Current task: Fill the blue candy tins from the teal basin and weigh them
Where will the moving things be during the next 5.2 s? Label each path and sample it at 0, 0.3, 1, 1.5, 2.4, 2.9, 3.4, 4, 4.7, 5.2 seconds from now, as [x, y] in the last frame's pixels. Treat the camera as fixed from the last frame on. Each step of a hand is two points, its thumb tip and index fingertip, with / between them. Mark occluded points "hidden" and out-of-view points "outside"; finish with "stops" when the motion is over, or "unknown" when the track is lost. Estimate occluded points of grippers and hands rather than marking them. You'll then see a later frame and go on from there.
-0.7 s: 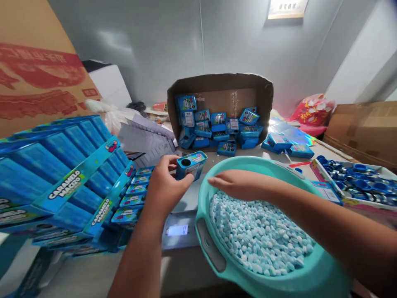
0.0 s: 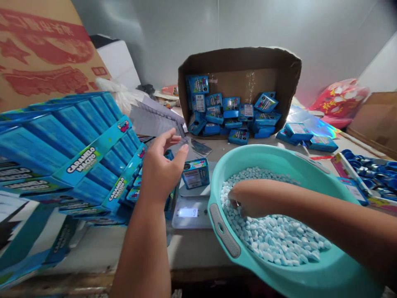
blue candy tin: [195, 173] [195, 173] [195, 173] [195, 173] [195, 173] [195, 173] [196, 174] [168, 182] [100, 226] [129, 220]
left hand: [187, 146]/[176, 130] [177, 144]/[167, 131] [186, 144]/[181, 141] [166, 135]/[183, 154] [165, 136]/[173, 151] [166, 136]/[172, 147] [196, 163]/[185, 150] [171, 180]/[159, 170] [98, 216]/[59, 218] unknown
right hand: [247, 215]/[238, 212] [247, 205]/[238, 208] [246, 177]/[244, 179] [191, 161]/[189, 164] [218, 167]/[210, 172] [267, 236]/[254, 227] [259, 222]/[254, 225] [261, 231]/[253, 223] unknown

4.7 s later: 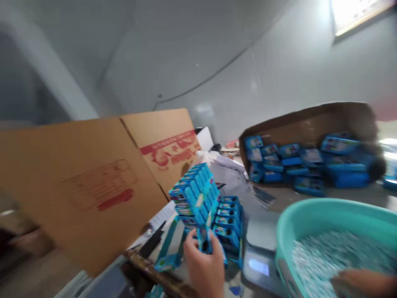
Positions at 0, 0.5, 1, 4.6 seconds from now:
blue candy tin: [203, 239] [215, 243] [226, 246] hidden

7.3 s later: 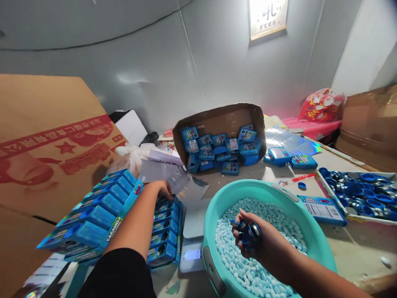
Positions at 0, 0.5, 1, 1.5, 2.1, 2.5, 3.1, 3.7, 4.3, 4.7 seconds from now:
small round blue cap: hidden hidden hidden hidden hidden hidden [240, 217] [193, 220] [168, 221] [169, 219]
left hand: [173, 195]/[169, 196] [201, 197]/[202, 195] [230, 231]/[234, 229] [172, 203]/[172, 205] [174, 207]/[172, 205] [195, 206]/[195, 201] [234, 224]/[239, 222] [171, 211]/[170, 211] [175, 218]/[171, 212] [220, 228]/[225, 221]

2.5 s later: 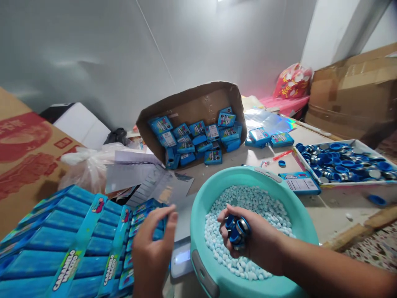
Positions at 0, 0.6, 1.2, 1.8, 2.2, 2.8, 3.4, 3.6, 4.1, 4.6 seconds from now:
small round blue cap: hidden [226, 221] [174, 230] [148, 234] [143, 237] stops
small round blue cap: hidden hidden hidden hidden hidden hidden [139, 244] [142, 243] [148, 243] [148, 247]
left hand: [174, 216]/[173, 210] [220, 229]/[226, 227] [149, 222]/[150, 221] [156, 229]/[152, 221] [204, 238]/[209, 231] [243, 245]/[246, 250] [152, 230]/[150, 231] [150, 236]/[150, 234] [153, 231]/[150, 233] [154, 236]/[149, 232]

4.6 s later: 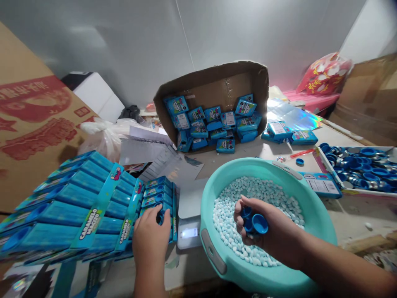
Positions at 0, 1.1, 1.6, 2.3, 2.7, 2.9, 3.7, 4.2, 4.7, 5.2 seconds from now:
handful of blue and silver caps: [254, 222] hidden [254, 224] [264, 223] [260, 226] [257, 227] [251, 230] [250, 227] stops
small round blue cap: hidden hidden [178, 214] [154, 218] [154, 219] stops
left hand: [166, 209]/[161, 205] [267, 235]/[282, 228] [178, 219]/[177, 215] [160, 217]/[153, 215] [158, 218]/[148, 215] [180, 210]/[174, 212] [251, 236]/[257, 231] [254, 244]/[266, 248] [178, 229]/[179, 221] [155, 237]/[157, 233]

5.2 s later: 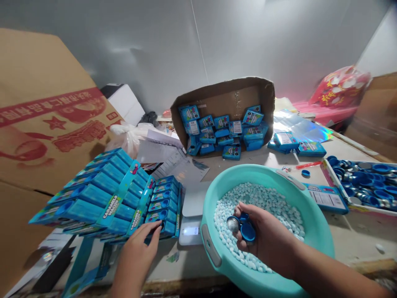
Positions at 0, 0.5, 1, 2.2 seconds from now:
left hand: [160, 227]/[162, 225] [159, 228]/[161, 223] [154, 222]/[155, 217] [159, 225]/[155, 206]

